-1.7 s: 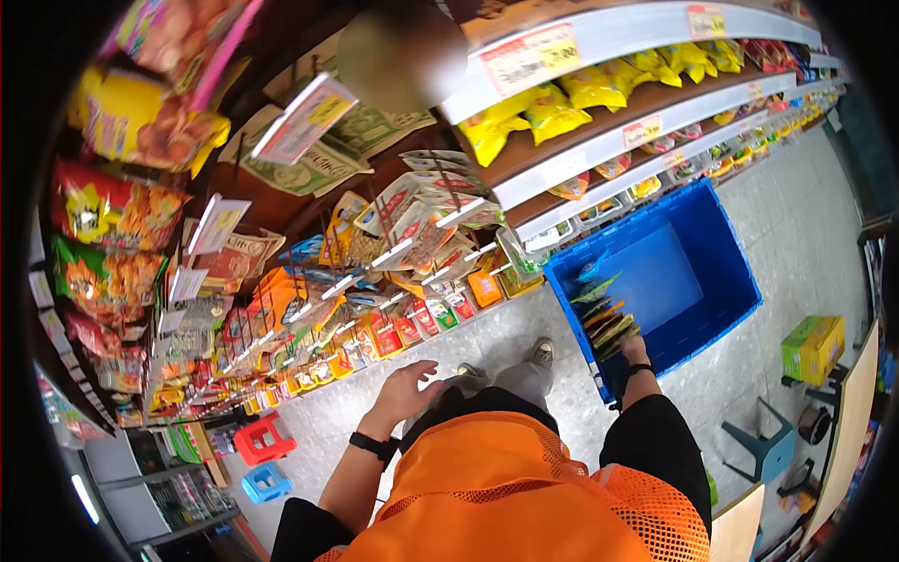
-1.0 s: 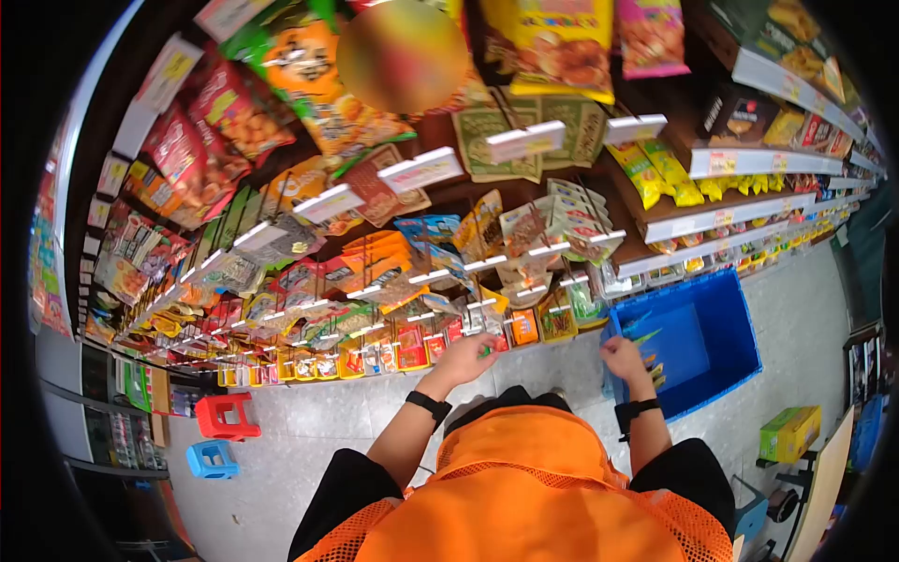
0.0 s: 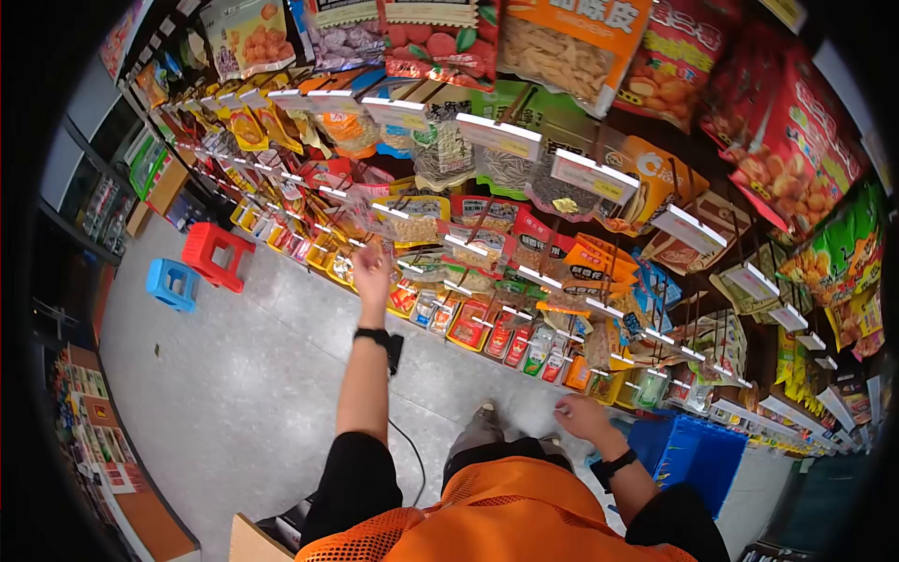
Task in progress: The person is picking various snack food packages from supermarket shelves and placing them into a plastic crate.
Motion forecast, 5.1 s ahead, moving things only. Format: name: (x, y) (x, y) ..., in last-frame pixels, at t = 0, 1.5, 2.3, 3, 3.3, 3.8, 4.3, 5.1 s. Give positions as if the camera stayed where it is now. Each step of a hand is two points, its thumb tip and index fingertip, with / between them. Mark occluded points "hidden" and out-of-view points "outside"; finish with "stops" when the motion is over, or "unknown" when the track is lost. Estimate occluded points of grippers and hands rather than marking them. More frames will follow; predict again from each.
yellow peanut packet: (413, 222) (448, 383) (713, 461) (688, 454) (684, 448) (688, 440) (684, 433) (684, 433)
left hand: (387, 251)/(372, 244) (435, 359)/(439, 355) (683, 475)/(704, 456) (616, 440)/(612, 432) (612, 442)/(607, 434) (615, 454)/(612, 440) (628, 443)/(626, 432) (474, 311)/(472, 303)
right hand: (559, 408)/(562, 403) (480, 377)/(478, 368) (716, 476)/(716, 473) (696, 457)/(694, 457) (689, 445)/(685, 448) (690, 436)/(690, 443) (711, 443)/(706, 444) (551, 386)/(550, 363)

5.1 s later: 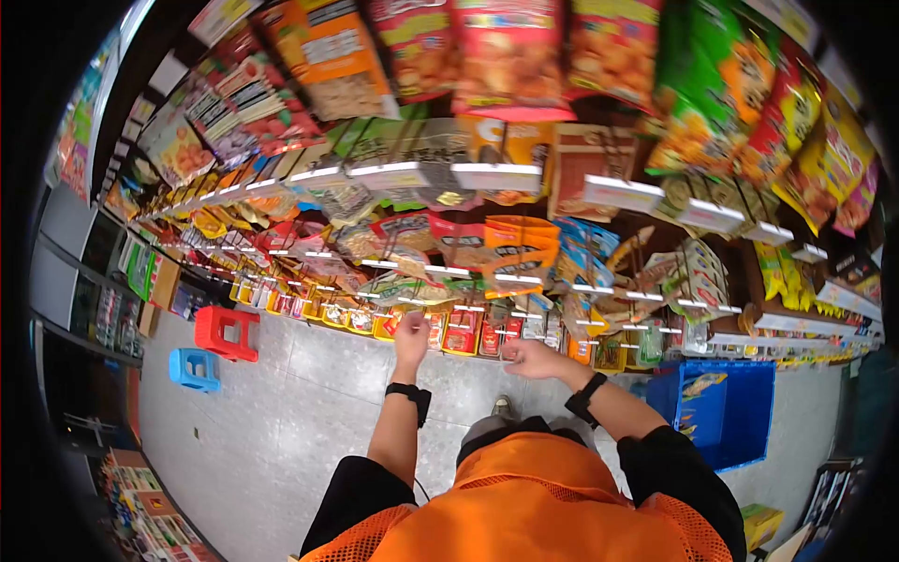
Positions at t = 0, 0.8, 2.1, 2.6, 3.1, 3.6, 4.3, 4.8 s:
red peanut packet: (458, 242) (399, 283) (736, 413) (713, 411) (705, 390) (705, 380) stops
left hand: (425, 319)/(422, 312) (376, 266)/(376, 265) (710, 424)/(731, 398) (650, 409)/(644, 392) unknown
right hand: (505, 369)/(501, 347) (420, 276)/(420, 283) (755, 416)/(745, 419) (728, 409)/(721, 414) (717, 383)/(712, 389) (713, 377)/(709, 381) (649, 393)/(649, 386) (534, 302)/(553, 271)

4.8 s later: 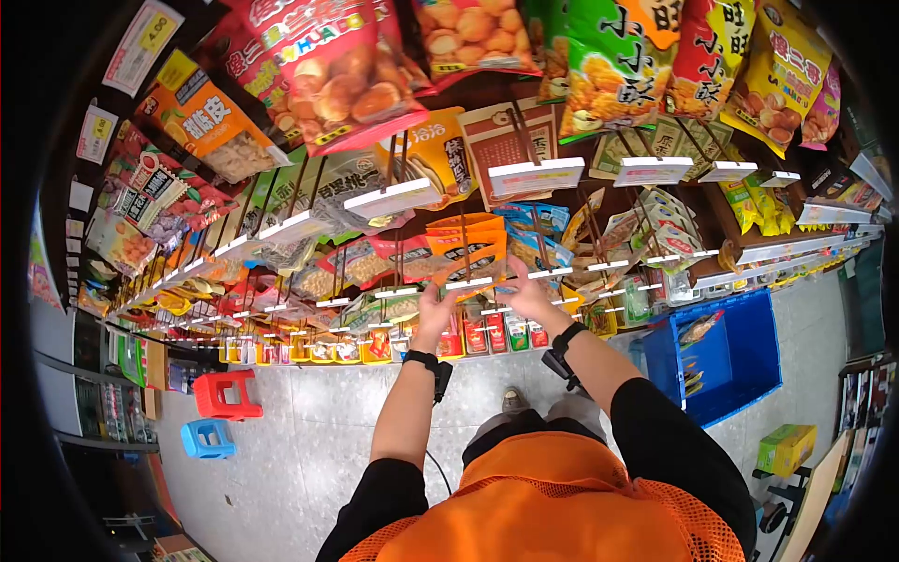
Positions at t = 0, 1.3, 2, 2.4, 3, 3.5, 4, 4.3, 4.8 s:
orange peanut packet: (468, 256) (496, 351) (730, 367) (737, 363) (703, 345) (702, 334) stops
left hand: (454, 287)/(442, 271) (476, 341)/(476, 348) (700, 369)/(710, 354) (650, 361)/(647, 350) (637, 371)/(631, 367) (650, 363)/(644, 356) (551, 325)/(548, 321) (513, 332)/(516, 325) (490, 331)/(493, 322)
right hand: (495, 297)/(508, 259) (531, 341)/(538, 337) (738, 366)/(727, 370) (746, 359)/(742, 361) (711, 340)/(706, 346) (724, 327)/(720, 335) (645, 354)/(653, 353) (570, 294)/(580, 273) (561, 263)/(558, 269)

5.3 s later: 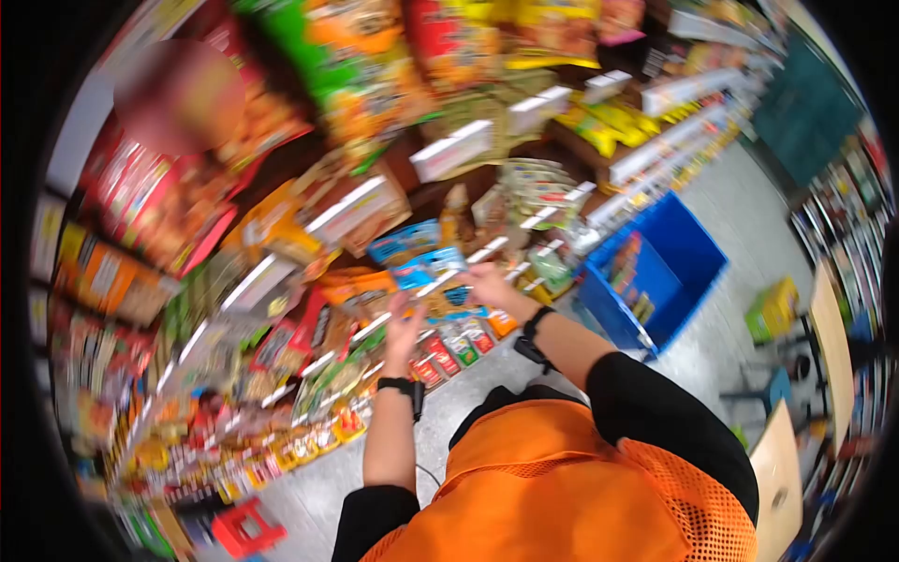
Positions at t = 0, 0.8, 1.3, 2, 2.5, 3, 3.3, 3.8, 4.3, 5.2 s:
blue snack packet: (437, 282) (440, 315) (502, 321) (650, 261) (626, 279) (611, 266) (618, 257) stops
white and orange snack packet: (482, 217) (482, 217) (482, 217) (482, 217) (482, 217) (482, 217) (482, 217) (482, 217) (507, 247) (603, 271)
left hand: (423, 305)/(401, 288) (410, 320)/(412, 316) (489, 322)/(488, 325) (618, 278)/(614, 268) (585, 300)/(582, 296) (585, 301)/(581, 296) (572, 294)/(568, 289) (491, 257)/(470, 245) (496, 246)/(493, 256) (592, 291)/(593, 277)
right hand: (443, 274)/(443, 282) (458, 285)/(457, 294) (534, 288)/(548, 301) (671, 240)/(668, 253) (639, 255)/(639, 266) (621, 237)/(622, 255) (631, 243)/(633, 248) (563, 257)/(553, 240) (521, 217)/(517, 208) (612, 267)/(604, 278)

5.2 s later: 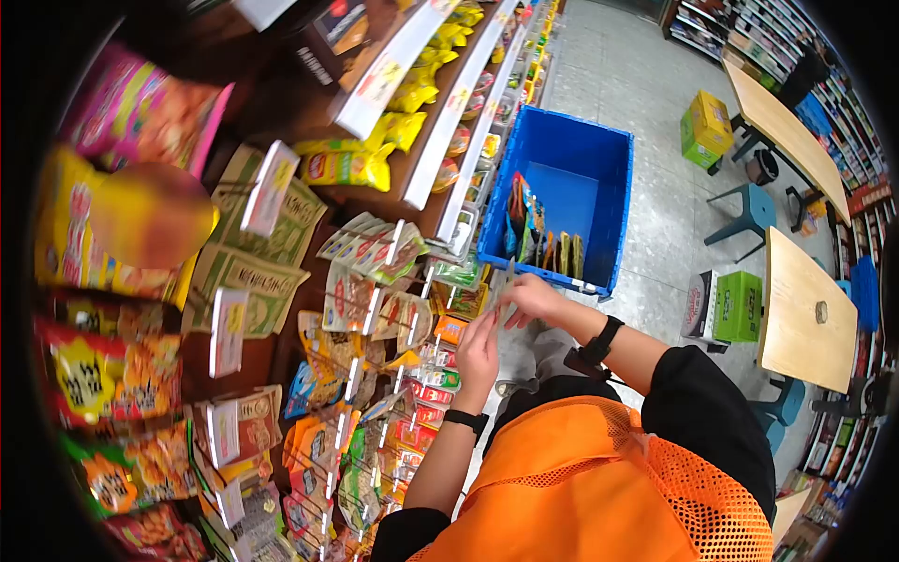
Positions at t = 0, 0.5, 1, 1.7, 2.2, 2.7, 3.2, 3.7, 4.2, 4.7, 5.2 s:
white and orange snack packet: (499, 292) (580, 202) (555, 215) (548, 210) (549, 218) (549, 218) (549, 218) (549, 218) (549, 218) hidden hidden
white and green snack packet: (392, 253) hidden hidden hidden hidden (398, 268) (471, 289) (557, 212) (576, 196) (551, 213) (549, 219)
left hand: (495, 329)/(489, 311) (508, 312)/(504, 305) (493, 343)/(491, 341) (461, 325)/(459, 325) (394, 277)/(356, 282) (397, 269)/(390, 275) (456, 283)/(457, 282) (563, 225)/(554, 200) (517, 287)/(509, 282) (515, 314)/(512, 311) (516, 326)/(513, 322)
right hand: (502, 291)/(501, 305) (577, 193)/(577, 199) (555, 204)/(560, 210) (535, 209)/(541, 214) (539, 226)/(548, 227) (545, 241)/(553, 242) (520, 238)/(536, 245) (564, 195)/(563, 211) (573, 191)/(578, 200) (537, 211)/(542, 218) (530, 215)/(535, 219)

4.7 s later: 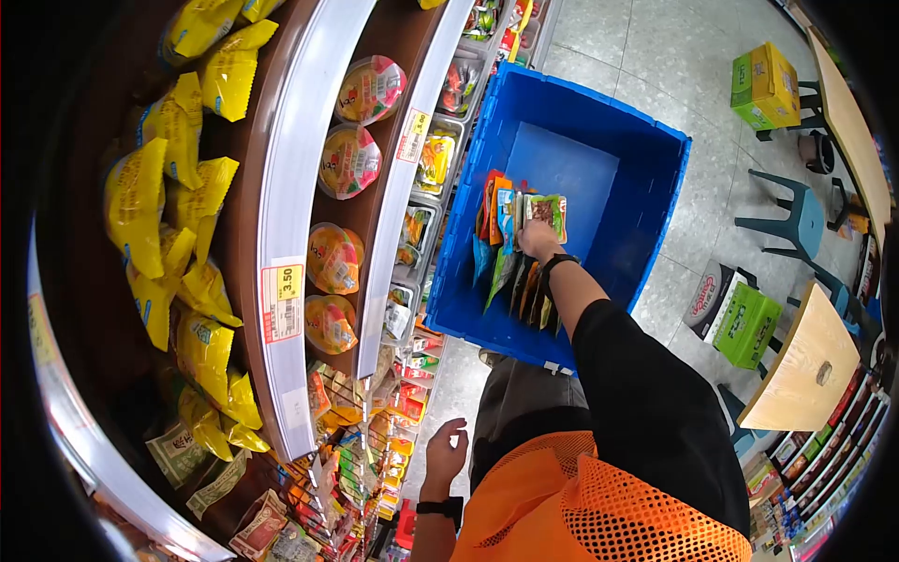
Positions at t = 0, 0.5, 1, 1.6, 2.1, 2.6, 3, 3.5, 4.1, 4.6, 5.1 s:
left hand: (463, 428)/(462, 418) (465, 434)/(463, 424) (470, 436)/(468, 426) (474, 439)/(474, 429) (472, 439)/(471, 430) (471, 444)/(470, 436) (462, 447)/(459, 437) (408, 502)/(402, 493) (449, 521)/(446, 514) (453, 524)/(450, 517) (579, 504)/(579, 493)
right hand: (520, 228)/(528, 231) (512, 223)/(519, 225) (512, 224)/(520, 224) (511, 223)/(522, 224) (518, 227)/(529, 226) (516, 237)/(526, 236) (521, 252)/(528, 248) (455, 405)/(456, 395) (436, 510)/(435, 504) (463, 522)/(465, 518) (676, 450)/(679, 446)

